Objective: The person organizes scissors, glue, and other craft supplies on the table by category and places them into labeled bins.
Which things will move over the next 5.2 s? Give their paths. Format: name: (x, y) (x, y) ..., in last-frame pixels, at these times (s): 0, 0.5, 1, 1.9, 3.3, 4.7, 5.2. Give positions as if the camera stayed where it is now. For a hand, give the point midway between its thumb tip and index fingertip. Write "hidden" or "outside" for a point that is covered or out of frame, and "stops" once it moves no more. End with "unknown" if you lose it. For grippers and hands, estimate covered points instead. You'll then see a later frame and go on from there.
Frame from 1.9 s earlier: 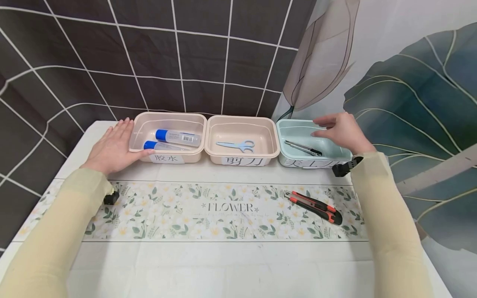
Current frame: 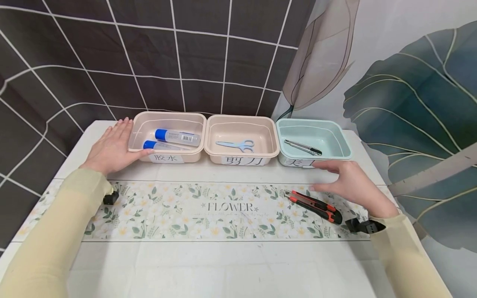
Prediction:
red and black utility knife: (315, 207) (315, 207) (315, 206) (315, 206) (316, 195) (322, 134) (315, 137)
right hand: (315, 177) (312, 192) (309, 203) (311, 204) (315, 192) (322, 133) (315, 135)

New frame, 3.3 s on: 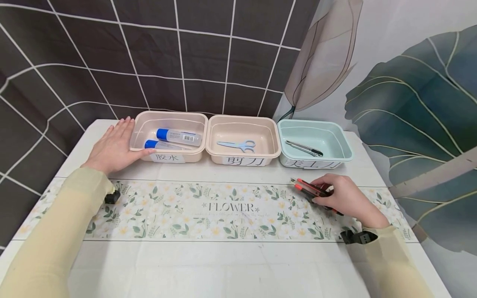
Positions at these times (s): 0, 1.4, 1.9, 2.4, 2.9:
red and black utility knife: (317, 196) (324, 135) (317, 138) (308, 145) (310, 145)
right hand: (316, 193) (324, 134) (317, 136) (314, 139) (313, 130)

